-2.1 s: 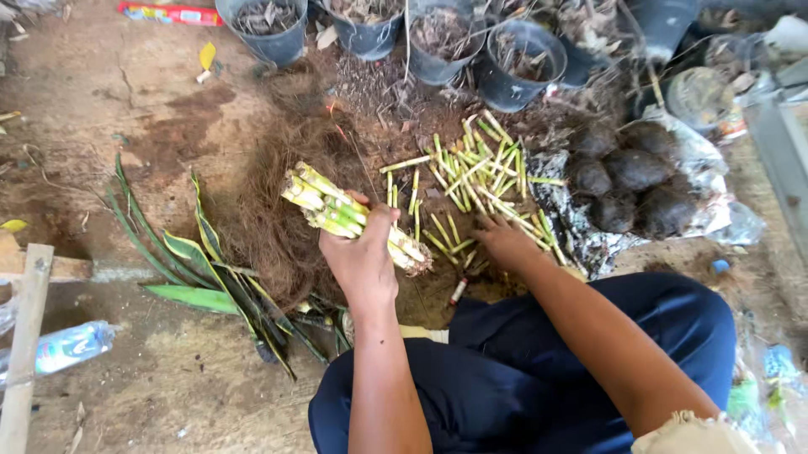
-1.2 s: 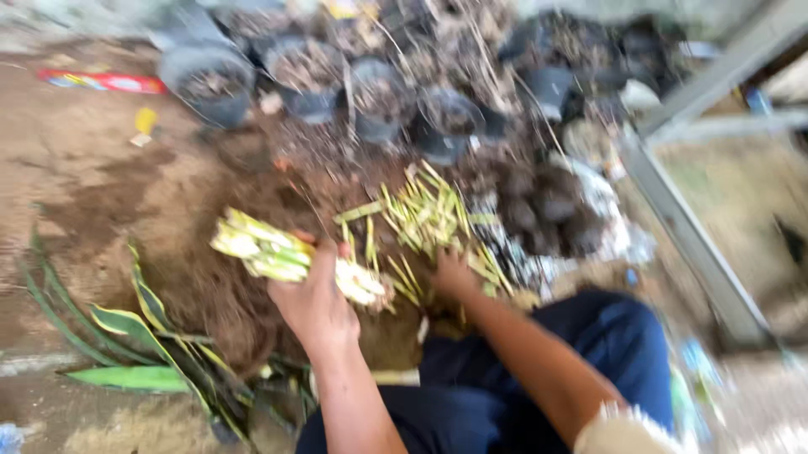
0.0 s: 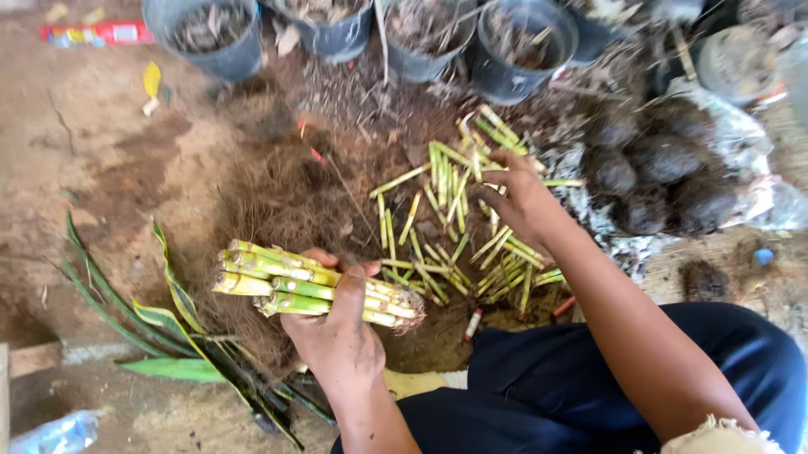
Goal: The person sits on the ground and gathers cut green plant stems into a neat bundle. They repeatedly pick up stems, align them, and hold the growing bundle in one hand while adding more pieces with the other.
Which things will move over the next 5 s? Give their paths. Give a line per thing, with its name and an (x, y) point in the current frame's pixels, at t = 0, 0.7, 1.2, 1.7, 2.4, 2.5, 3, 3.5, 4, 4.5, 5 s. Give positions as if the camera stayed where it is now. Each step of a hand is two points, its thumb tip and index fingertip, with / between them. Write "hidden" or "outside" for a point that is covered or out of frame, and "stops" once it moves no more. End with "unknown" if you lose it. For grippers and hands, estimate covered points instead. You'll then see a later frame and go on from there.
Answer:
bundle of green cut stems: (321, 286) (388, 292) (417, 280) (464, 287) (424, 288) (421, 285) (397, 277) (398, 272) (399, 273) (398, 277) (389, 275)
pale cut stem with rooted end: hidden (447, 212) (515, 247) (482, 285) hidden hidden hidden hidden hidden hidden hidden
left hand: (354, 274)/(310, 254) (411, 273)/(400, 265) (452, 283)/(446, 266) (494, 292)/(487, 266) (463, 295)/(451, 270) (461, 294)/(448, 272) (430, 264)/(410, 253) (434, 257)/(416, 247) (423, 252)/(412, 247) (421, 256)/(410, 249) (413, 257)/(398, 249)
right hand: (477, 194)/(477, 178) (503, 262)/(483, 241) (508, 232)/(501, 240) (473, 265)/(477, 269) (456, 361)/(429, 241) (444, 370)/(419, 245) (446, 298)/(449, 280) (448, 293)/(444, 281) (445, 297)/(438, 277) (443, 298)/(444, 285) (443, 298)/(443, 268)

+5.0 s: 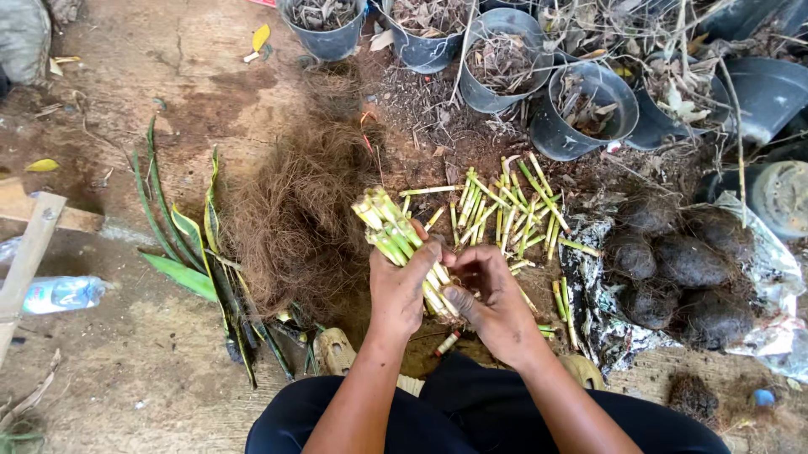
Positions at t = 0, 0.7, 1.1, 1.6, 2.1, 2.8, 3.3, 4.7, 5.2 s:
bundle of green cut stems: (409, 255) (429, 255) (425, 258) (419, 264) (431, 264) (427, 262) (429, 268) (440, 261) (450, 264)
left hand: (435, 247)/(425, 236) (452, 258)/(453, 245) (446, 259)/(445, 248) (436, 252)/(430, 246) (460, 274)/(450, 250) (456, 266)/(447, 249) (449, 255)/(449, 251) (476, 273)/(467, 255) (486, 278)/(478, 269)
right hand: (447, 294)/(457, 269) (439, 324)/(458, 254) (453, 313)/(459, 262) (446, 307)/(453, 261) (433, 347)/(443, 294) (439, 333)/(448, 288) (487, 314)/(447, 286) (436, 339)/(463, 241) (437, 311)/(433, 273)

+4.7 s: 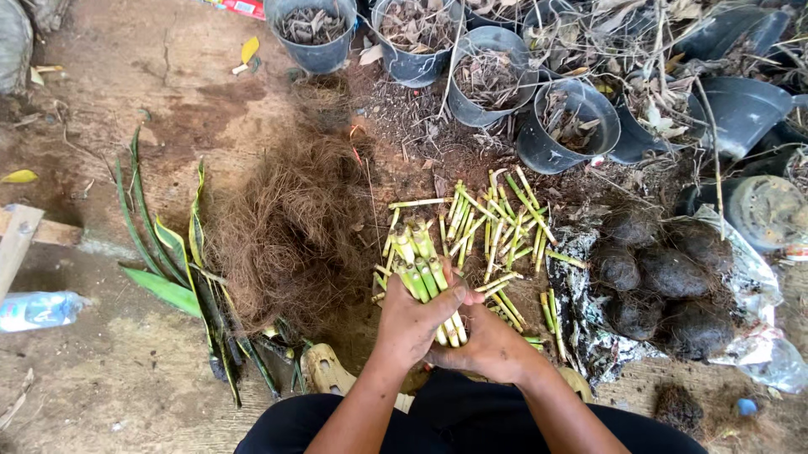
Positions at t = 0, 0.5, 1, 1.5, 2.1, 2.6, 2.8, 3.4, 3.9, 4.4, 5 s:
bundle of green cut stems: (428, 282) (438, 285) (427, 276) (420, 267) (422, 274) (416, 298) (414, 297) (413, 264) (315, 255) (321, 259) (363, 246)
left hand: (464, 295)/(456, 276) (474, 301)/(466, 291) (465, 288)/(465, 283) (454, 279)/(443, 272) (459, 288)/(440, 274) (449, 305)/(433, 289) (447, 310)/(434, 296) (449, 274)/(445, 261) (346, 247)/(331, 232) (358, 246)/(333, 229) (396, 240)/(377, 215)
right hand: (424, 362)/(452, 261) (426, 333)/(422, 294) (440, 340)/(441, 284) (442, 327)/(457, 279) (434, 326)/(447, 279) (433, 381)/(465, 299) (440, 377)/(457, 294) (446, 346)/(440, 286) (448, 267)/(462, 244) (497, 265)/(477, 229) (515, 237)/(518, 229)

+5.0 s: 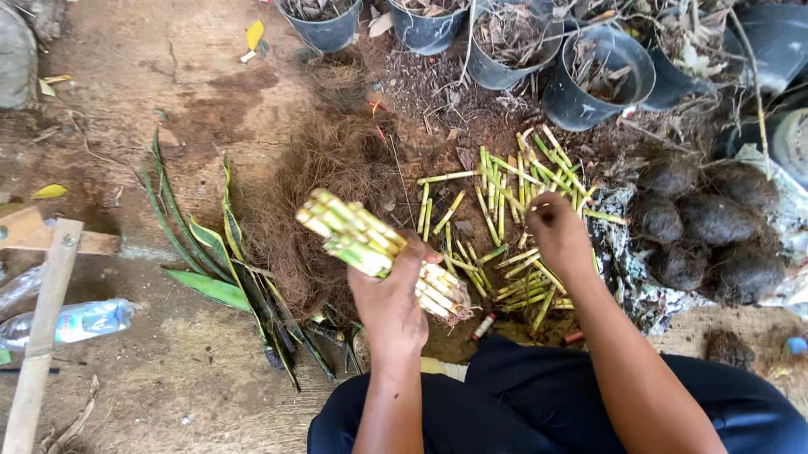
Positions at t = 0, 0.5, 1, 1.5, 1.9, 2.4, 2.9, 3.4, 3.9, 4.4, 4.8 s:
bundle of green cut stems: (383, 253) (405, 251) (421, 273) (425, 274) (431, 259) (424, 244) (444, 244) (446, 243) (473, 284) (448, 264) (437, 261)
yellow-green cut stem: (532, 222) (540, 166) (472, 235) (474, 263) (452, 263) hidden hidden hidden hidden hidden hidden
left hand: (416, 244)/(394, 220) (430, 235)/(415, 223) (434, 258)/(429, 247) (440, 257)/(437, 252) (460, 249)/(444, 234) (457, 240)/(439, 226) (482, 254)/(478, 239) (490, 263)/(487, 250) (518, 291)/(491, 254) (495, 270)/(472, 245) (472, 257)/(454, 234)
right hand: (531, 218)/(534, 209) (543, 259)/(530, 244) (540, 283)/(526, 275) (552, 310)/(521, 275) (496, 343)/(484, 301) (502, 327)/(486, 295) (484, 316)/(489, 268) (473, 325)/(456, 272) (460, 290)/(453, 265) (455, 312)/(446, 265) (456, 322)/(456, 265)

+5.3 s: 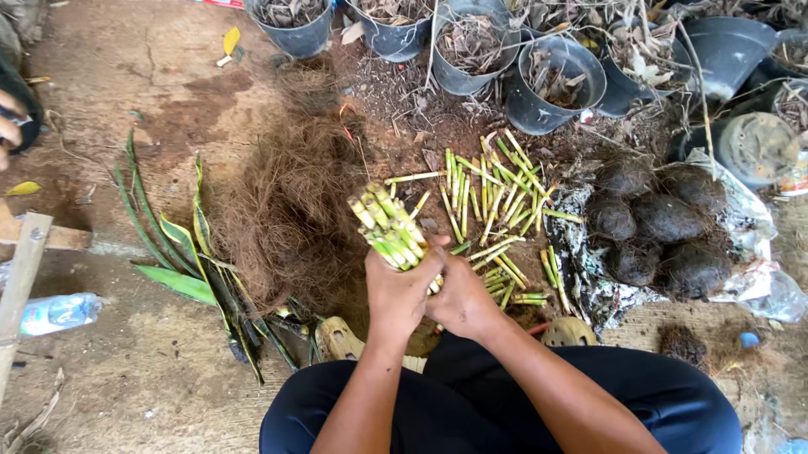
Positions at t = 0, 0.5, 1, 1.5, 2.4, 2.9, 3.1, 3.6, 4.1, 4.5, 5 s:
bundle of green cut stems: (395, 237) (327, 238) (302, 233) (305, 214) (310, 212) (355, 216) (365, 213) (355, 215) (350, 215) (355, 213) (359, 215)
thin green cut stem: hidden hidden hidden hidden (455, 238) (489, 229) (467, 232) (473, 234) stops
left hand: (437, 250)/(433, 237) (361, 230)/(352, 218) (345, 231)/(323, 213) (340, 220)/(322, 193) (353, 225)/(333, 195) (390, 220)/(372, 200) (404, 226)/(388, 204) (390, 215)/(373, 203) (381, 217)/(366, 204) (389, 217)/(373, 202) (393, 219)/(378, 207)
right hand: (413, 304)/(417, 253) (456, 248)/(468, 224) (467, 256)/(471, 227) (469, 267)/(470, 247) (461, 252)/(470, 248) (513, 241)/(514, 231) (497, 239)/(498, 236) (476, 265)/(469, 246) (484, 244)/(477, 216) (499, 237)/(482, 214) (499, 241)/(482, 219)

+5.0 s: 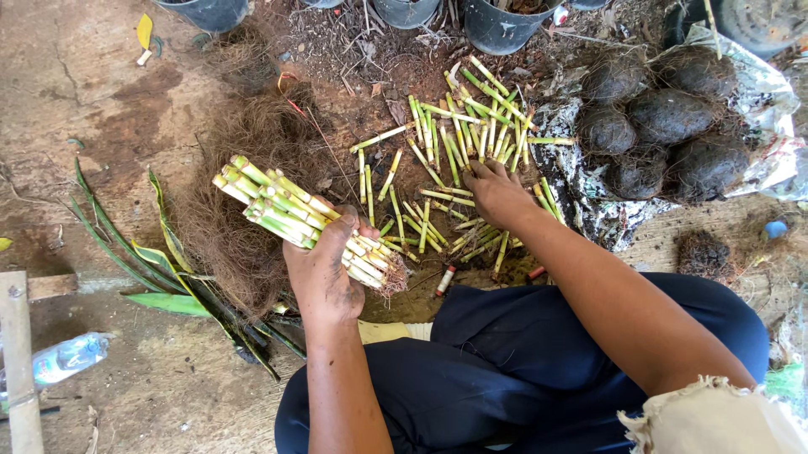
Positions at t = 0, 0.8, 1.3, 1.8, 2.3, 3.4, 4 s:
bundle of green cut stems: (309, 223) (321, 224) (325, 221) (343, 228) (347, 233) (409, 257) (434, 282)
green and cream cut stem: hidden (452, 146) (380, 181) (383, 215) (376, 229) hidden hidden
left hand: (348, 218)/(330, 207) (360, 222)/(347, 209) (359, 212)/(345, 194) (384, 224)/(374, 207) (392, 231)/(373, 211) (452, 272)/(421, 232) (476, 304)/(438, 256)
right hand: (489, 198)/(466, 177) (506, 144)/(509, 144) (452, 205)/(442, 210) (427, 259)/(418, 246) (427, 268)/(415, 255) (423, 244)/(395, 231) (429, 302)/(416, 256)

